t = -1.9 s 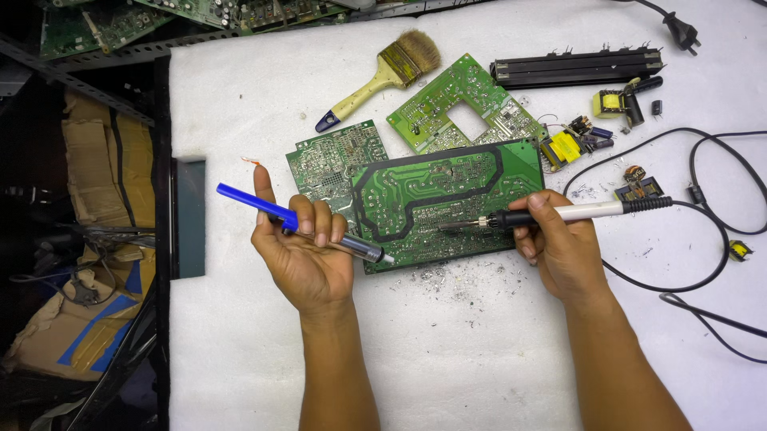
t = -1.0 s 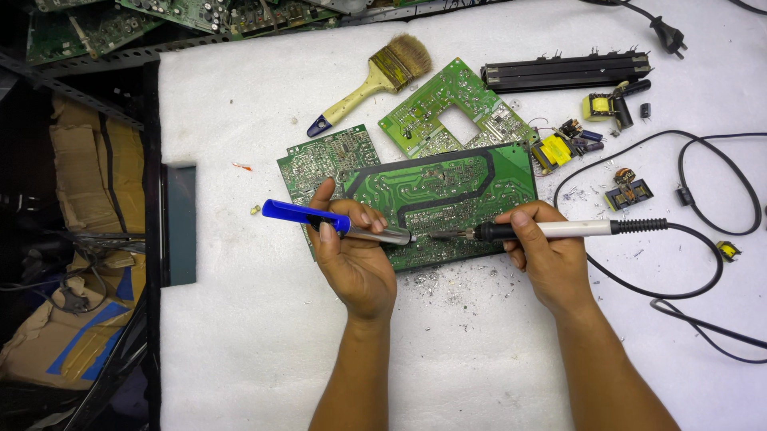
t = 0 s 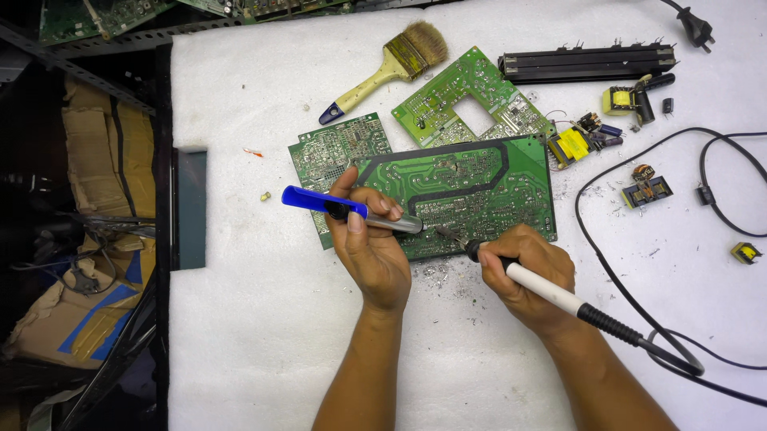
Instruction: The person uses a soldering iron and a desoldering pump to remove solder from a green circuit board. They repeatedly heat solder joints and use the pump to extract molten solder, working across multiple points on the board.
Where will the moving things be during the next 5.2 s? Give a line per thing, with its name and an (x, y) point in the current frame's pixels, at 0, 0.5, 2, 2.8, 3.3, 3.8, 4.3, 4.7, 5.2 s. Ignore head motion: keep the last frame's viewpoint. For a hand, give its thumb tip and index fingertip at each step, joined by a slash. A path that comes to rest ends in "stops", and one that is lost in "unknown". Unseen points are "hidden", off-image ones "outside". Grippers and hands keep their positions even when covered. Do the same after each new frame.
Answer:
blue and silver desoldering pump: (360, 212) (361, 213) (319, 217) (300, 203) (298, 204) (316, 204) (330, 204) (335, 203) (368, 203)
white and black soldering iron: (525, 277) (538, 256) (579, 208) (543, 226) (536, 230) (535, 234) (520, 249) (528, 242) (582, 211)
left hand: (354, 216)/(350, 173) (359, 215)/(355, 173) (278, 195)/(298, 167) (292, 198)/(268, 170) (280, 201)/(272, 168) (308, 200)/(301, 167) (330, 201)/(310, 169) (329, 207)/(319, 170) (388, 212)/(379, 179)
right hand: (479, 249)/(481, 254) (499, 234)/(497, 240) (557, 198)/(544, 189) (514, 218)/(507, 212) (505, 221)/(500, 218) (506, 226)/(501, 219) (489, 242)/(484, 229) (498, 240)/(491, 221) (556, 197)/(548, 190)

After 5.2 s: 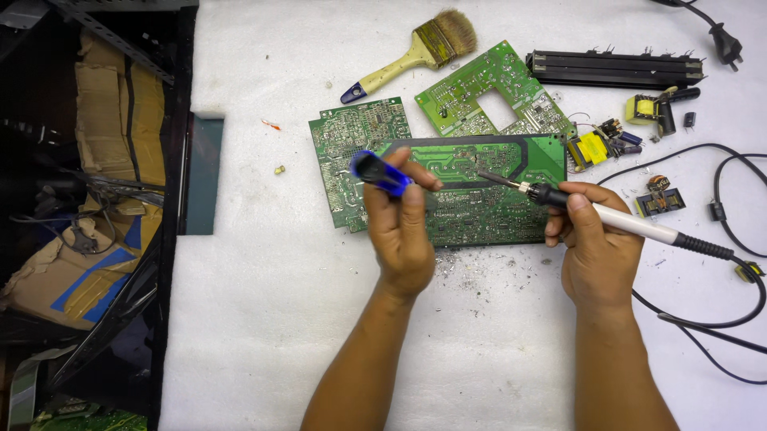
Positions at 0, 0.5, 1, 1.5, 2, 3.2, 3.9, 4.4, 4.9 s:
blue and silver desoldering pump: (393, 180) (313, 202) (303, 193) (310, 189) (313, 188) (314, 186) (318, 188) (338, 178) (288, 195)
white and black soldering iron: (599, 212) (571, 218) (530, 229) (520, 234) (518, 236) (505, 252) (496, 262) (553, 219) (552, 221)
left hand: (412, 191)/(407, 157) (238, 181)/(315, 216) (262, 184)/(275, 146) (270, 184)/(293, 150) (272, 185)/(298, 152) (278, 185)/(305, 152) (283, 186)/(311, 153) (340, 183)/(343, 148) (220, 207)/(300, 179)
right hand: (575, 197)/(567, 189) (546, 204)/(538, 198) (502, 224)/(504, 211) (492, 232)/(496, 219) (494, 233)/(499, 219) (479, 248)/(480, 231) (469, 255)/(468, 236) (533, 209)/(531, 198) (534, 207)/(529, 205)

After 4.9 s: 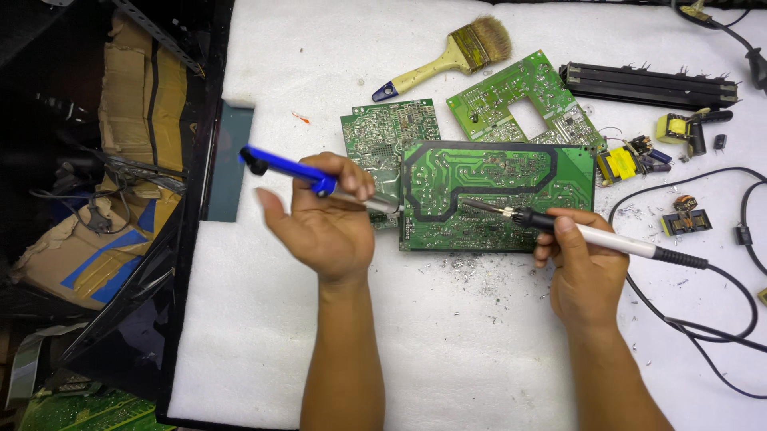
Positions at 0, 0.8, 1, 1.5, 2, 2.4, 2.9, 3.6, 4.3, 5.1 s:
blue and silver desoldering pump: (327, 187) (331, 185) (344, 183) (360, 184) (371, 184) (401, 174) (326, 197) (318, 189) (439, 259) (454, 126)
white and black soldering iron: (579, 232) (555, 241) (554, 241) (548, 253) (542, 259) (604, 231) (620, 224) (636, 222) (722, 211) outside
large green circuit board with black outline marking: (497, 198) (497, 198) (497, 198) (497, 198) (497, 198) (497, 198) (497, 198) (497, 198) (494, 192) (533, 148)
left hand: (260, 193)/(340, 171) (295, 174)/(312, 136) (307, 174)/(333, 140) (333, 175)/(356, 143) (349, 178)/(369, 145) (411, 177)/(416, 146) (260, 196)/(342, 188) (294, 166)/(275, 117) (478, 262)/(466, 255) (487, 132)/(487, 128)
right hand: (562, 217)/(555, 215) (530, 231)/(527, 221) (530, 232)/(526, 223) (520, 241)/(521, 230) (513, 247)/(516, 235) (584, 215)/(581, 209) (605, 206)/(596, 206) (623, 205)/(616, 202) (733, 194)/(714, 193) outside

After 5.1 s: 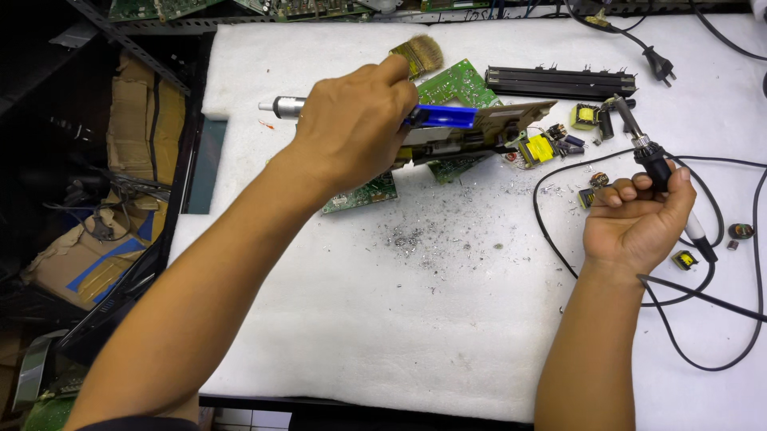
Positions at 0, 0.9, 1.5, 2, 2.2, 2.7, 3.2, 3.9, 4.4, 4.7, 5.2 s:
blue and silver desoldering pump: (366, 113) (371, 109) (386, 249) (258, 137) (281, 151) (297, 153) (300, 149) (302, 149) (319, 153) stops
white and black soldering iron: (670, 188) (666, 182) (658, 183) (582, 181) (535, 190) (497, 209) (527, 207) (499, 210) (500, 210) (499, 212) (486, 214)
large green circuit board with black outline marking: (449, 134) (434, 155) (436, 188) (430, 186) stops
left hand: (393, 116)/(393, 113) (408, 119)/(393, 121) (407, 233)/(403, 252) (249, 135)/(248, 98) (267, 143)/(261, 120) (295, 147)/(281, 125) (302, 146)/(288, 123) (305, 147)/(292, 124) (318, 150)/(308, 124) stops
right hand: (680, 171)/(670, 173) (678, 168)/(666, 172) (668, 165)/(658, 172) (585, 160)/(563, 172) (524, 172)/(507, 183) (477, 195)/(473, 199) (508, 188)/(506, 196) (480, 198)/(479, 199) (481, 195)/(481, 198) (478, 197)/(478, 200) (462, 202)/(465, 202)

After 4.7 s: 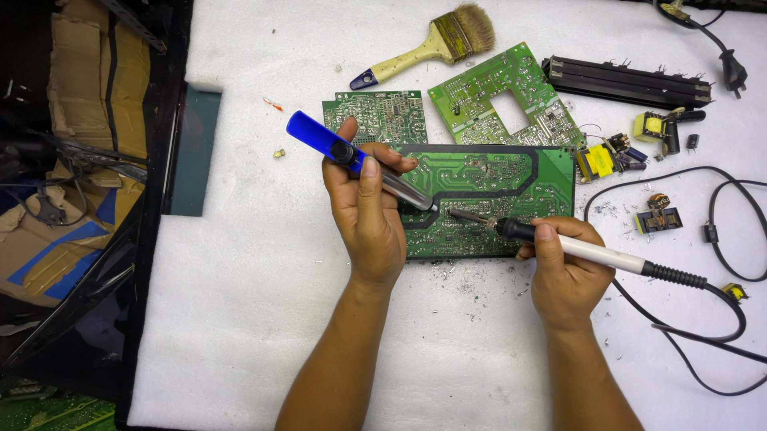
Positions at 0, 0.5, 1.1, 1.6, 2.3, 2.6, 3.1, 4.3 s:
blue and silver desoldering pump: (366, 166) (368, 166) (371, 164) (376, 163) (377, 162) (379, 162) (439, 190) (342, 180)
white and black soldering iron: (568, 245) (558, 251) (558, 239) (550, 238) (546, 243) (546, 249) (612, 226) (596, 228)
left hand: (367, 164)/(350, 126) (371, 164)/(354, 125) (378, 163)/(362, 124) (383, 162)/(366, 124) (379, 163)/(366, 123) (380, 165)/(369, 123) (457, 200)/(450, 161) (303, 166)/(326, 124)
right hand: (544, 226)/(540, 227) (528, 233)/(531, 233) (516, 230)/(521, 218) (504, 235)/(508, 216) (500, 244)/(502, 221) (502, 250)/(503, 226) (592, 206)/(581, 202) (572, 204)/(560, 212)

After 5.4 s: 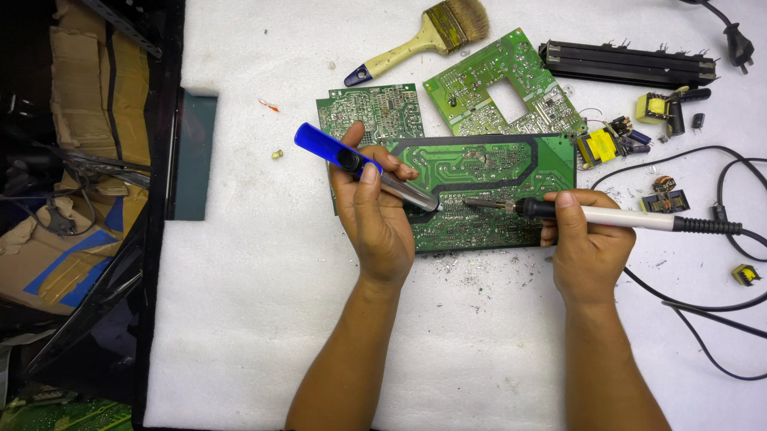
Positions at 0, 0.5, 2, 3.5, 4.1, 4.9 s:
blue and silver desoldering pump: (372, 171) (377, 171) (365, 185) (334, 157) (356, 158) (360, 160)
white and black soldering iron: (592, 215) (588, 214) (656, 203) (598, 213) (603, 210) (565, 219)
left hand: (371, 169)/(358, 129) (380, 172)/(367, 131) (318, 186)/(376, 163) (333, 154)/(322, 123) (358, 154)/(350, 122) (361, 156)/(355, 125)
right hand: (567, 195)/(557, 200) (548, 200)/(544, 201) (629, 177)/(613, 181) (561, 198)/(559, 198) (568, 194)/(560, 198) (533, 205)/(526, 211)

